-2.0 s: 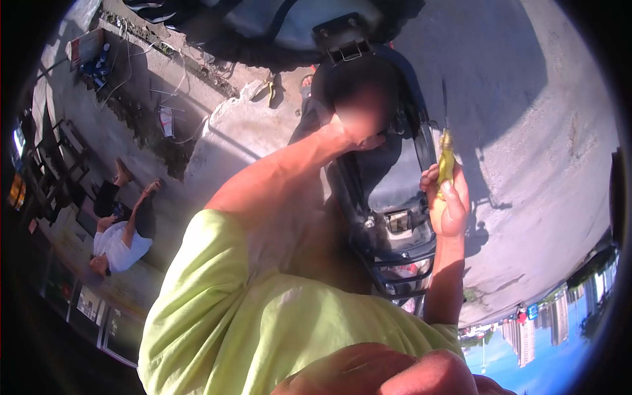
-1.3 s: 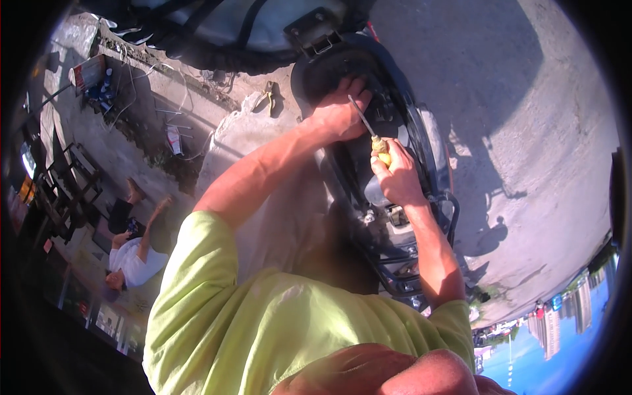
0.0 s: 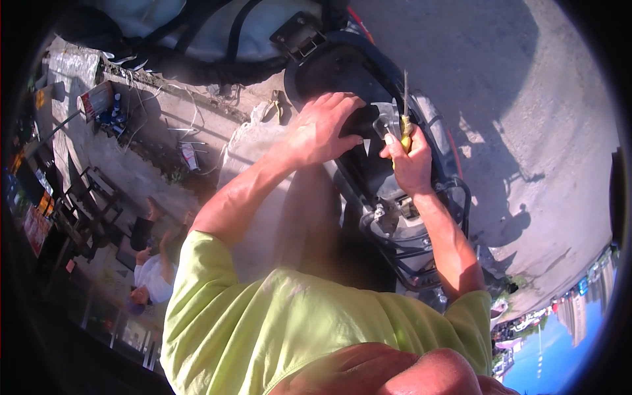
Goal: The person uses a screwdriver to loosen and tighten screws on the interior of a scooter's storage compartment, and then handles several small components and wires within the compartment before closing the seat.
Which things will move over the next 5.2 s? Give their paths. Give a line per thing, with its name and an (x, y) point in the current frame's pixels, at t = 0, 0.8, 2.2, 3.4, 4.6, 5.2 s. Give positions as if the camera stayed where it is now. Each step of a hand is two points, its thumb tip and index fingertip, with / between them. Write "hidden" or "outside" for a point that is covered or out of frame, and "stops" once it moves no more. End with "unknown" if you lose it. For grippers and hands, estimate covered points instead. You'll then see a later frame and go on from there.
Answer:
yellow-handled screwdriver: (406, 120) (391, 118) (382, 115) (379, 115) (379, 90) (366, 73)
small black plastic cover: (361, 120) (321, 70) (325, 70) (328, 85) hidden hidden
left hand: (356, 142)/(361, 103) (335, 94)/(331, 61) (338, 82)/(332, 60) (351, 109)/(346, 88) (386, 113)/(369, 79) (387, 116)/(370, 79)
right hand: (387, 137)/(391, 128) (382, 138)/(385, 129) (376, 135)/(380, 130) (376, 135)/(381, 126) (394, 97)/(387, 81) (381, 77)/(377, 61)

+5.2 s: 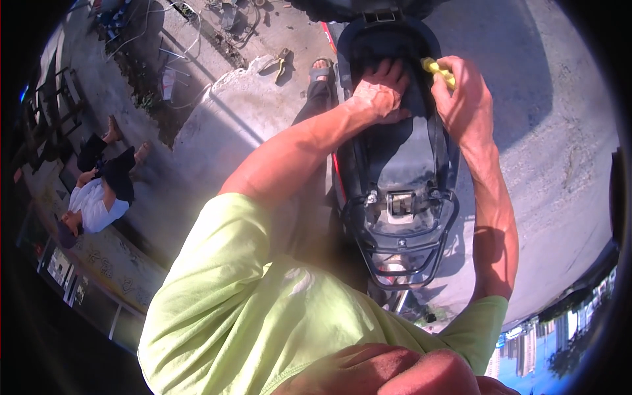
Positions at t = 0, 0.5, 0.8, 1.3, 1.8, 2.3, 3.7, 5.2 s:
yellow-handled screwdriver: (430, 65) (429, 62) (430, 60) (426, 56) (418, 46) hidden (422, 61) (423, 56)
right hand: (440, 76)/(445, 61) (440, 70)/(444, 57) (439, 67)/(444, 55) (433, 57)/(435, 46) (426, 39)/(434, 36) (418, 45)/(426, 44) (421, 65)/(450, 62) (427, 55)/(431, 66)

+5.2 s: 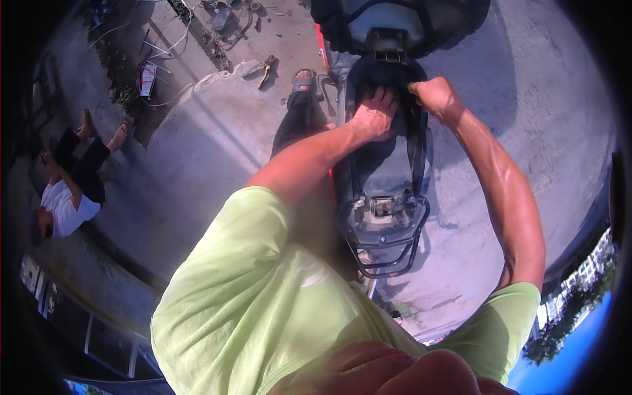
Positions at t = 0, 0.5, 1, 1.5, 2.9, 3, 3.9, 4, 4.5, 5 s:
left hand: (391, 130)/(393, 102) (391, 129)/(394, 101) (389, 133)/(392, 102) (387, 131)/(392, 101) (389, 132)/(396, 97) (388, 132)/(395, 97) (378, 115)/(377, 97) (378, 119)/(376, 99) (377, 123)/(375, 101) (377, 125)/(375, 103)
right hand: (416, 88)/(416, 96) (407, 83)/(416, 86) (417, 95)/(419, 87) (416, 92)/(416, 84) (406, 90)/(405, 100) (406, 90)/(407, 98) (414, 91)/(415, 98) (412, 97)/(421, 91) (411, 76)/(416, 81) (412, 82)/(422, 81)

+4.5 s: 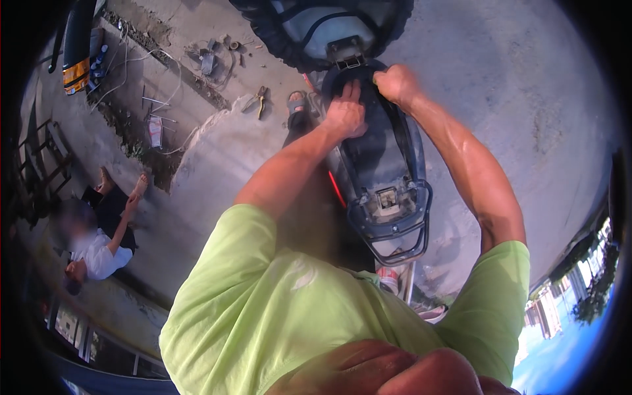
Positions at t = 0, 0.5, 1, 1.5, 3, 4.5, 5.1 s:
yellow-handled screwdriver: (376, 78) (385, 78) (386, 87) (382, 78) (387, 146) (330, 95) (330, 93)
left hand: (364, 126)/(357, 107) (365, 127)/(358, 108) (364, 127)/(358, 108) (363, 127)/(356, 108) (366, 161)/(368, 126) (320, 102)/(323, 91) (320, 97)/(321, 86)
right hand: (377, 75)/(385, 78) (379, 80)/(390, 76) (389, 83)/(395, 83) (376, 83)/(389, 79) (377, 150)/(389, 139) (346, 102)/(359, 89) (346, 102)/(359, 89)

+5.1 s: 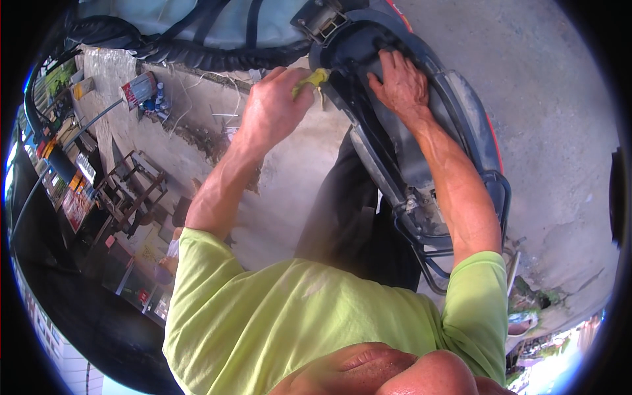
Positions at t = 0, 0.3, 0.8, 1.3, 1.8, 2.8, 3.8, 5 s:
yellow-handled screwdriver: (320, 76) (325, 73) (331, 69) (330, 66) (323, 66) (327, 69) (319, 66) hidden
left hand: (307, 87)/(307, 72) (316, 83)/(315, 69) (322, 78)/(320, 67) (317, 75)/(315, 62) (321, 66)/(310, 71) (317, 81)/(314, 75) (322, 68)/(314, 56) (341, 87)/(344, 76)
right hand: (373, 74)/(382, 53) (373, 75)/(382, 53) (364, 66)/(380, 46) stops

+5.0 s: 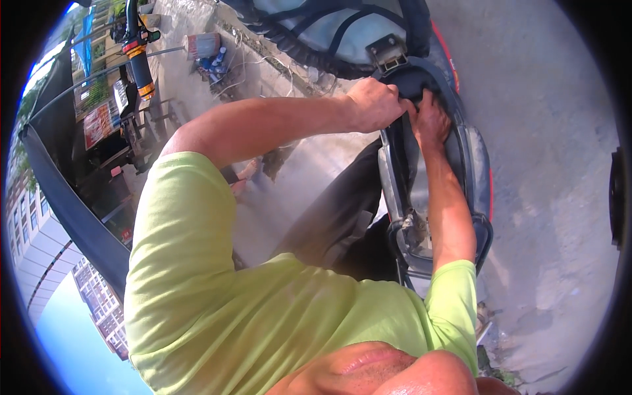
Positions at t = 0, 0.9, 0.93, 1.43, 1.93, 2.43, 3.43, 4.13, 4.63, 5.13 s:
yellow-handled screwdriver: hidden (376, 96) (377, 96) (379, 95) (378, 96) (376, 94) (377, 99) (328, 160) (318, 137) (332, 119)
left hand: (386, 111)/(390, 104) (377, 102)/(370, 86) (376, 103)/(369, 87) (375, 103)/(372, 88) (376, 103)/(373, 87) (376, 101)/(371, 82) (373, 106)/(377, 91) (308, 164)/(315, 157) (311, 147)/(317, 142) (329, 126)/(330, 121)
right hand: (407, 100)/(425, 90) (408, 101)/(426, 91) (409, 101)/(427, 91) (408, 102)/(426, 91) (409, 102)/(427, 91) (410, 103)/(428, 92) (410, 102)/(429, 91) (411, 102)/(431, 87) (422, 99)/(444, 87) (441, 101)/(459, 91)

